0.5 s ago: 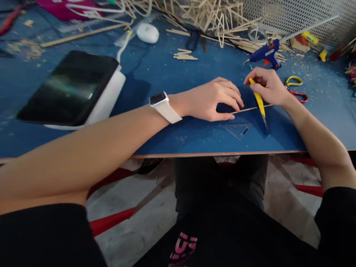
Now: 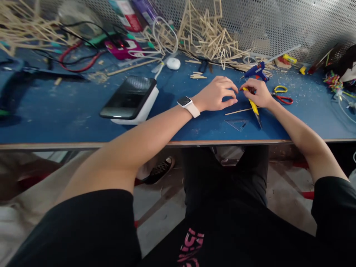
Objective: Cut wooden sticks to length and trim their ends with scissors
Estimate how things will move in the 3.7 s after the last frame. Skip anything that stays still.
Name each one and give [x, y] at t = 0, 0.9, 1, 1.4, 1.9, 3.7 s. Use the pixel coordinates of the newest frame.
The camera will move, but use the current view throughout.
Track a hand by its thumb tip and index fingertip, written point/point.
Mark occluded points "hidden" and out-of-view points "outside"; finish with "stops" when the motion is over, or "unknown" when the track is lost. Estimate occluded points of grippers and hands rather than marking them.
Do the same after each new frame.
left hand: [237, 101]/[235, 103] [238, 97]/[232, 99] [237, 98]/[232, 100] [242, 126]/[242, 130] [238, 178]/[237, 174] unknown

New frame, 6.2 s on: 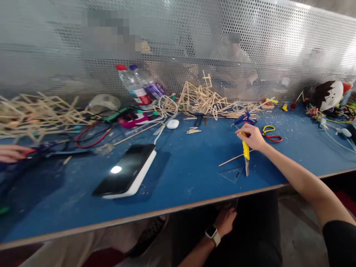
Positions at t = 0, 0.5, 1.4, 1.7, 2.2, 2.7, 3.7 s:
thin wooden stick: [236, 157] [236, 157] [236, 157] [243, 158] [239, 162] stops
yellow utility knife: [246, 150] [246, 148] [249, 146] [253, 144] [264, 126] [245, 115] [250, 129]
right hand: [237, 134]/[235, 135] [238, 132]/[235, 133] [239, 132]/[238, 132] [242, 129]/[243, 128] [259, 113]/[254, 117] [246, 125]/[243, 120] [237, 145]/[240, 139]

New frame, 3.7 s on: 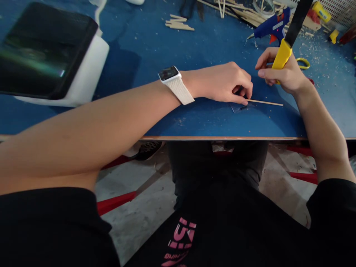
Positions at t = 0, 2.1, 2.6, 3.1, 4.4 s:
thin wooden stick: [255, 102] [256, 97] [257, 97] [253, 93] [243, 95]
yellow utility knife: [284, 52] hidden hidden [302, 51] [263, 86]
left hand: [246, 105]/[246, 103] [244, 102]/[241, 103] [244, 101]/[242, 102] [241, 98]/[241, 102] [238, 99]/[239, 101]

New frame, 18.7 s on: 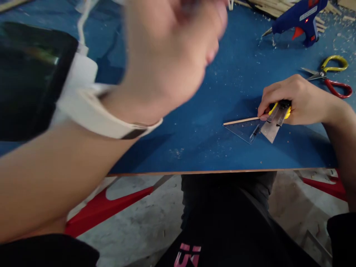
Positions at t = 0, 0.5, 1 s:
yellow utility knife: [279, 113] [287, 110] [286, 110]
left hand: [239, 43]/[249, 54] [253, 122]/[244, 121] [248, 124]/[245, 126]

